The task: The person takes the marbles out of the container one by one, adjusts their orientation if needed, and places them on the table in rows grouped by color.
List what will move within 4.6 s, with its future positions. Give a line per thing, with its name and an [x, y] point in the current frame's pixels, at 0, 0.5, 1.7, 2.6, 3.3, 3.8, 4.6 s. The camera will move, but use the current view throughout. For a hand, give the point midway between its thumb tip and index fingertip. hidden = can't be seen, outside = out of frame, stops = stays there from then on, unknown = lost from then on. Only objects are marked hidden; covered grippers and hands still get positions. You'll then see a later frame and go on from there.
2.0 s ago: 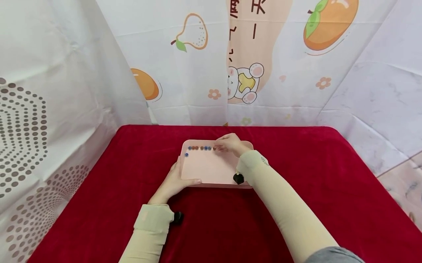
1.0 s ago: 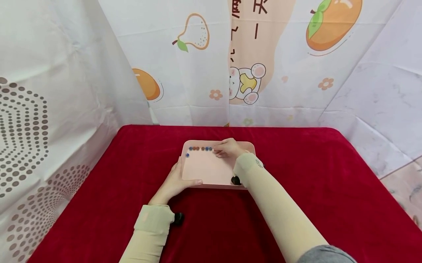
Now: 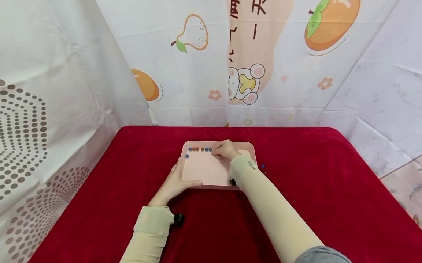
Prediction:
amber glass marble: hidden hidden [224, 140] [244, 146] [271, 151] [279, 155] [274, 167]
right hand: [210, 153] [210, 152] [222, 143] [243, 148] [272, 153] [280, 157] [273, 170]

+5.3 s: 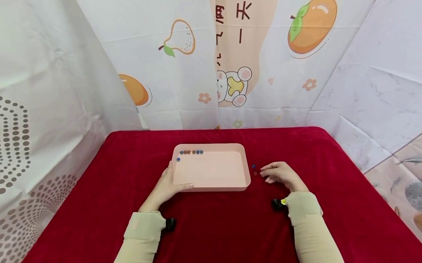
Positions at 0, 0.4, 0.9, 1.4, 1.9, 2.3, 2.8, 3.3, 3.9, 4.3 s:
right hand: [261, 173] [260, 174] [261, 174] [262, 174] [263, 175] [265, 172] [264, 163] [259, 153] [244, 156] [235, 161]

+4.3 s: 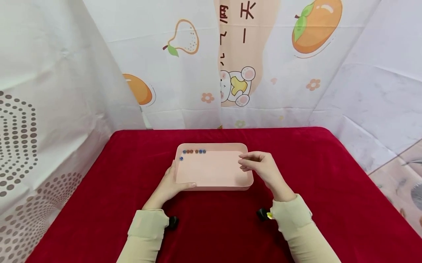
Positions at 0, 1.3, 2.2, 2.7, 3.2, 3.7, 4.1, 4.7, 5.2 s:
right hand: [238, 160] [206, 148] [199, 147] [202, 149] [200, 153] [200, 153] [200, 155] [199, 154] [202, 147]

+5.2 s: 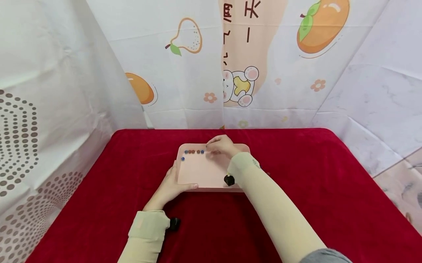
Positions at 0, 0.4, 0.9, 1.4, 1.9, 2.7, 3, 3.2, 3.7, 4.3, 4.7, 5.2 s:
blue glass marble: [207, 145] [209, 141] [214, 142] [232, 144] [239, 152] [254, 152] [259, 153] [263, 154] [268, 160] [268, 164] stops
right hand: [204, 148] [206, 143] [212, 143] [230, 145] [238, 154] [253, 153] [259, 153] [263, 155] [268, 161] [267, 166] stops

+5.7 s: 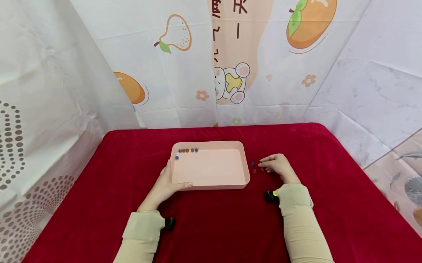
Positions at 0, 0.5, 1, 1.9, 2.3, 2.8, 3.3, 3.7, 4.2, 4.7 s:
right hand: [259, 164] [259, 163] [260, 159] [252, 144] [242, 145] [231, 150] [220, 156] [214, 161] [206, 158] [198, 150]

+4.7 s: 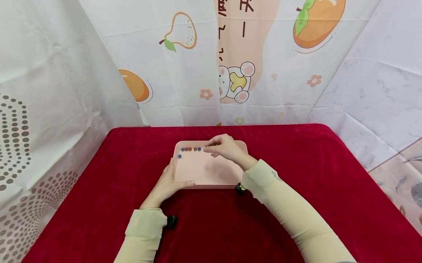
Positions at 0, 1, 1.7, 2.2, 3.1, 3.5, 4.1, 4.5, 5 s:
blue glass marble: [199, 149] [199, 149] [199, 149] [198, 150] [199, 148] [199, 149] [199, 146] [203, 141] [217, 143]
right hand: [201, 149] [194, 144] [196, 148] [194, 150] [194, 155] [193, 156] [194, 152] [199, 143] [213, 146]

